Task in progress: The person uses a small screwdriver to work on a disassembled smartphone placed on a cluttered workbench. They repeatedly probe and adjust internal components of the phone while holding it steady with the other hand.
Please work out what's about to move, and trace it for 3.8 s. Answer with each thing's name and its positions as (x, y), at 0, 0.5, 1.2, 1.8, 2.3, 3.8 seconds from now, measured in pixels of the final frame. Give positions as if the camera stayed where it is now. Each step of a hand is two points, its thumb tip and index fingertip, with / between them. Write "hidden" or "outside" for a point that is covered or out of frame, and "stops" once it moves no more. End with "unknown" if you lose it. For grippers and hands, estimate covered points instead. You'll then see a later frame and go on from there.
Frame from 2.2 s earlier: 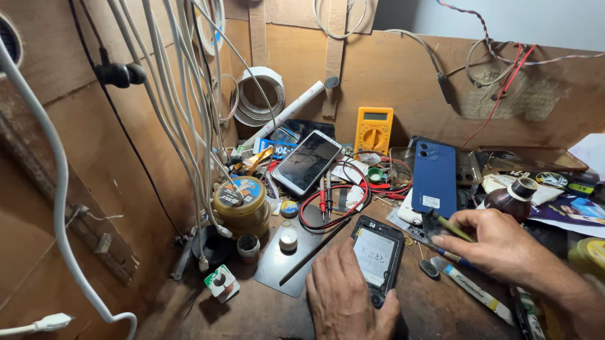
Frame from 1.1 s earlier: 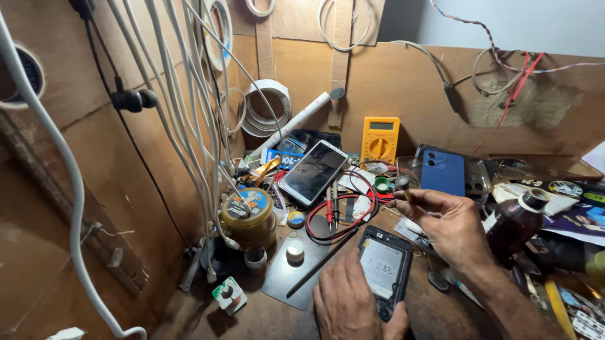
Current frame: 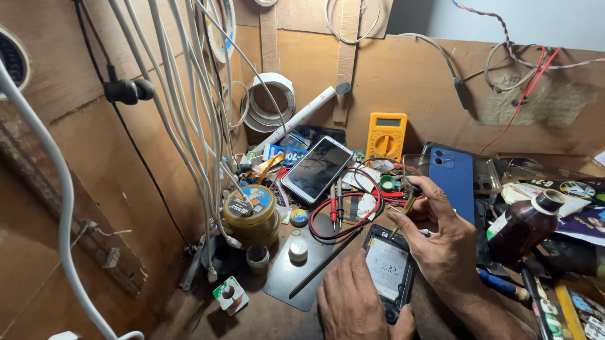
small yellow-green screwdriver: (406, 210) (408, 209) (408, 205) (405, 209) (405, 209) (406, 226)
right hand: (393, 216)/(413, 177) (394, 218)/(415, 174) (400, 209)/(411, 175) (406, 198)/(407, 168) (410, 195)/(411, 172) (394, 237)/(395, 224)

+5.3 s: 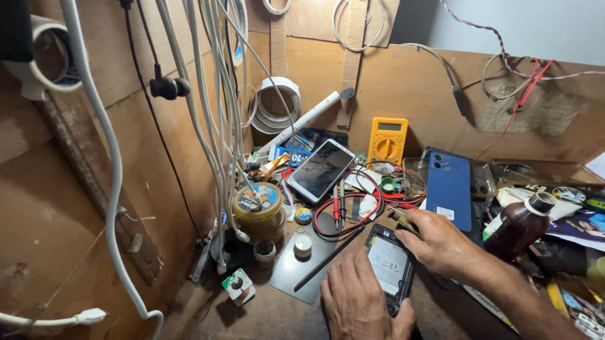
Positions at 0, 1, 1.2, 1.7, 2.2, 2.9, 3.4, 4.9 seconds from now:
small yellow-green screwdriver: (407, 225) (400, 223) (406, 222) (411, 222) (401, 224) (397, 221) (431, 227) (461, 247)
right hand: (397, 234)/(401, 227) (391, 233)/(393, 227) (397, 230)/(403, 231) (393, 234)/(402, 221) (389, 233)/(388, 221) (390, 235)/(392, 226) (416, 235)/(428, 239) (439, 266)/(446, 250)

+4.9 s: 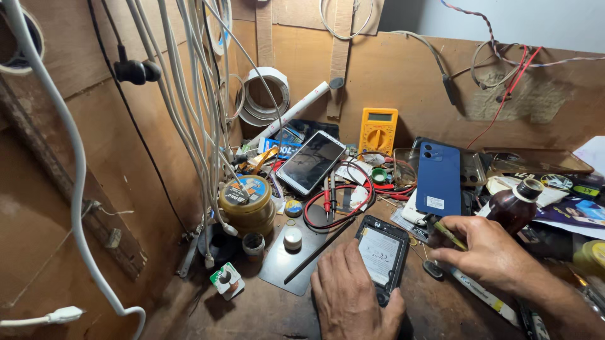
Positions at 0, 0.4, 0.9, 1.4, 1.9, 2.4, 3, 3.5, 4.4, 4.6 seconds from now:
small yellow-green screwdriver: (449, 235) (448, 238) (446, 193) (421, 193) (409, 195) (399, 196) stops
left hand: (396, 293)/(351, 240) (395, 293)/(351, 240) (399, 295)/(349, 236) (393, 285)/(351, 240) (376, 264)/(350, 244) (390, 290)/(351, 247) (391, 296)/(351, 243) stops
right hand: (428, 255)/(435, 239) (427, 254)/(432, 232) (439, 206)/(431, 206) (412, 198)/(442, 162) (397, 201)/(423, 164) (389, 205)/(405, 164) (398, 192)/(408, 166) (402, 187)/(406, 157) (402, 185)/(409, 155) (394, 192)/(405, 157)

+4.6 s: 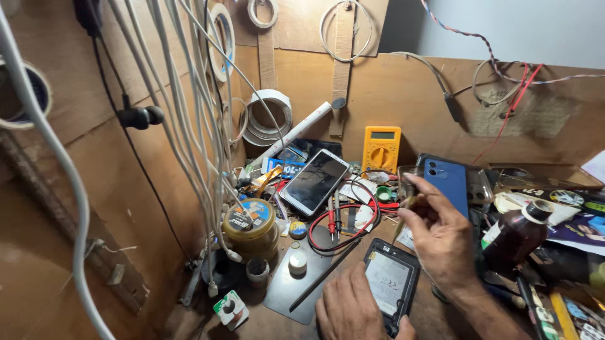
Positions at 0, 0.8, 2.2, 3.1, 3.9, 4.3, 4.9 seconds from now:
small yellow-green screwdriver: (404, 217) (402, 232) (386, 232) (418, 203) (437, 226) (434, 230) (422, 223)
right hand: (399, 213)/(409, 177) (401, 250)/(393, 233) (397, 246)/(392, 237) (414, 212)/(408, 203) (427, 228)/(447, 192) (423, 235)/(442, 197) (416, 223)/(435, 190)

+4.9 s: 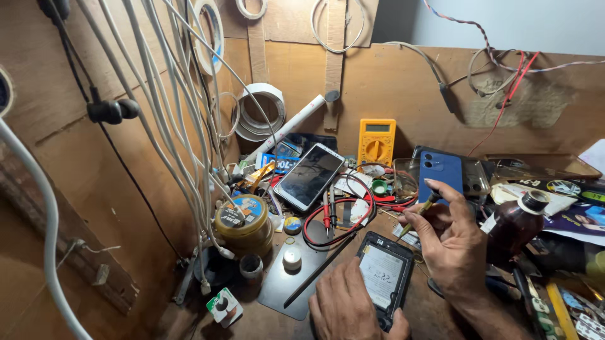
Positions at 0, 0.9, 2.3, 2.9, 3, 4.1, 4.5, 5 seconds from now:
small yellow-green screwdriver: (417, 215) (408, 216) (405, 216) (401, 217) (403, 215) (404, 206) (402, 205) (401, 211)
left hand: (394, 314)/(351, 256) (392, 313)/(351, 258) (392, 310)/(350, 256) (394, 306)/(350, 250) (405, 299)/(352, 240) (404, 272)/(361, 235) (402, 266)/(362, 239) (403, 267)/(361, 236)
right hand: (411, 215)/(429, 181) (396, 226)/(413, 183) (402, 203)/(411, 176) (406, 203)/(409, 176) (408, 201)/(413, 173) (395, 201)/(405, 176) (395, 199)/(407, 173) (403, 199)/(409, 169)

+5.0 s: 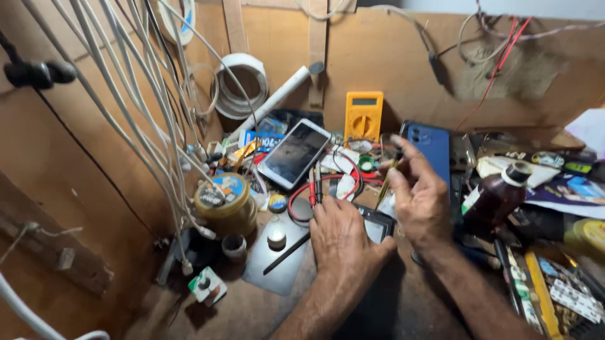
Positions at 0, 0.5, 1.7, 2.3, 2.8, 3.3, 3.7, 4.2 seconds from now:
small yellow-green screwdriver: (386, 185) (387, 181) (393, 179) (388, 193) (373, 193) (375, 196) (395, 163) (394, 168)
right hand: (388, 173)/(394, 141) (376, 177)/(390, 147) (392, 175)/(407, 136) (382, 206)/(383, 193) (376, 210)/(371, 195) (376, 208)/(381, 197) (391, 171)/(382, 167) (388, 175)/(418, 138)

